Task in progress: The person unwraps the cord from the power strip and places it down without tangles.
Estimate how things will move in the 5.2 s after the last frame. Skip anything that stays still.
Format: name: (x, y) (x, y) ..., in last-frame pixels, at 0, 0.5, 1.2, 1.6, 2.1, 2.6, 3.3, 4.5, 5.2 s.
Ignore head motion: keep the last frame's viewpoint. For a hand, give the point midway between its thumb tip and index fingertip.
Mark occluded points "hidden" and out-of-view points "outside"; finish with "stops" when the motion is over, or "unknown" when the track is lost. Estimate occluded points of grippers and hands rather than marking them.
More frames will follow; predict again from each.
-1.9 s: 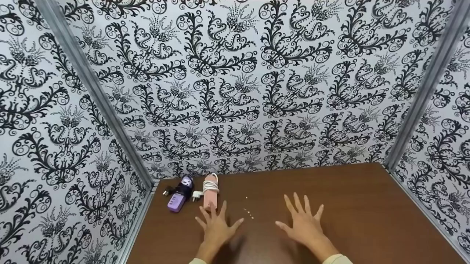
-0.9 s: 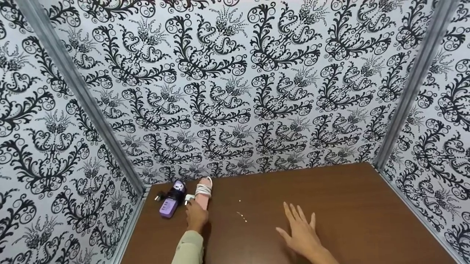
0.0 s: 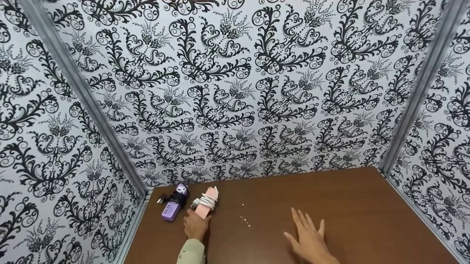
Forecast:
pink power strip with white cord: (206, 203) (208, 200) (233, 210) (242, 213) (246, 215) (247, 218) (244, 219) (242, 218) (240, 216)
left hand: (202, 216) (211, 211) (235, 225) (245, 228) (247, 231) (246, 232) (244, 233) stops
right hand: (290, 223) (289, 224) (272, 229) (258, 230) (258, 236) (261, 222) (284, 220) (283, 236) (281, 236)

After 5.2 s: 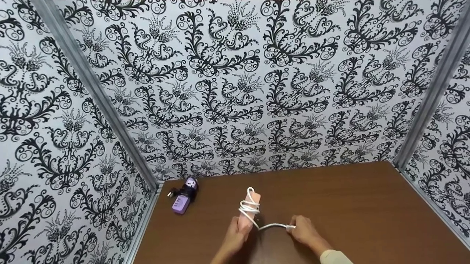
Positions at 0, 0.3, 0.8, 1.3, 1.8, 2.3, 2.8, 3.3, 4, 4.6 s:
right hand: (291, 231) (292, 229) (286, 222) (261, 233) (262, 228) (269, 209) (278, 217) (294, 227) stops

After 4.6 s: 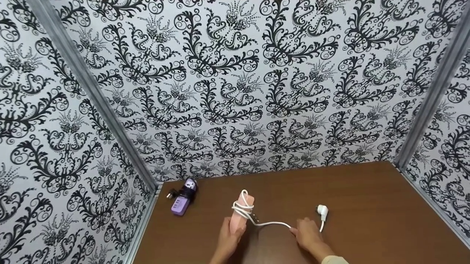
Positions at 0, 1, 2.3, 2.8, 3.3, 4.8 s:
right hand: (295, 231) (295, 230) (261, 226) (263, 214) (276, 216) (289, 231)

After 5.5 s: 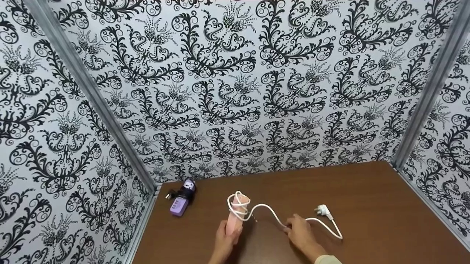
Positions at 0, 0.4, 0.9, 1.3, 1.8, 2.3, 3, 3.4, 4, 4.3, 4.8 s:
left hand: (239, 229) (239, 228) (240, 229) (241, 226) (246, 224) (247, 224) (234, 224) (233, 226) (236, 230) stops
right hand: (286, 231) (286, 232) (286, 231) (285, 232) (272, 215) (262, 213) (288, 213) (302, 227) stops

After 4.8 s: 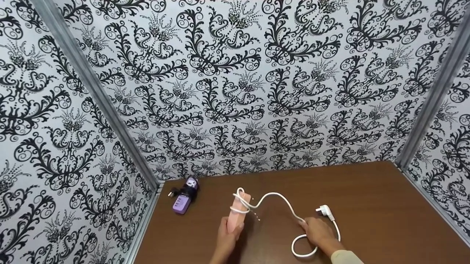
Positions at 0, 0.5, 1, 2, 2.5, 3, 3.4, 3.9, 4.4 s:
right hand: (304, 228) (301, 227) (280, 201) (280, 196) (303, 187) (299, 167) (304, 195) (315, 209) unknown

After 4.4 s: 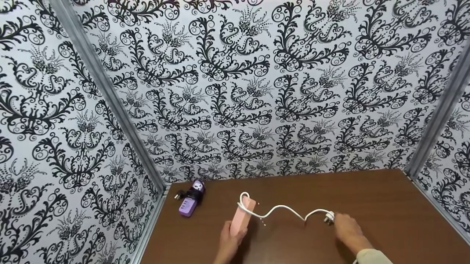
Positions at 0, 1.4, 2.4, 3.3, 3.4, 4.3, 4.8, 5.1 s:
pink power strip with white cord: (243, 216) (248, 214) (252, 222) (240, 219) (240, 220) (238, 220) (231, 223) (230, 217)
left hand: (243, 230) (249, 229) (250, 234) (240, 231) (240, 232) (239, 230) (229, 232) (224, 221)

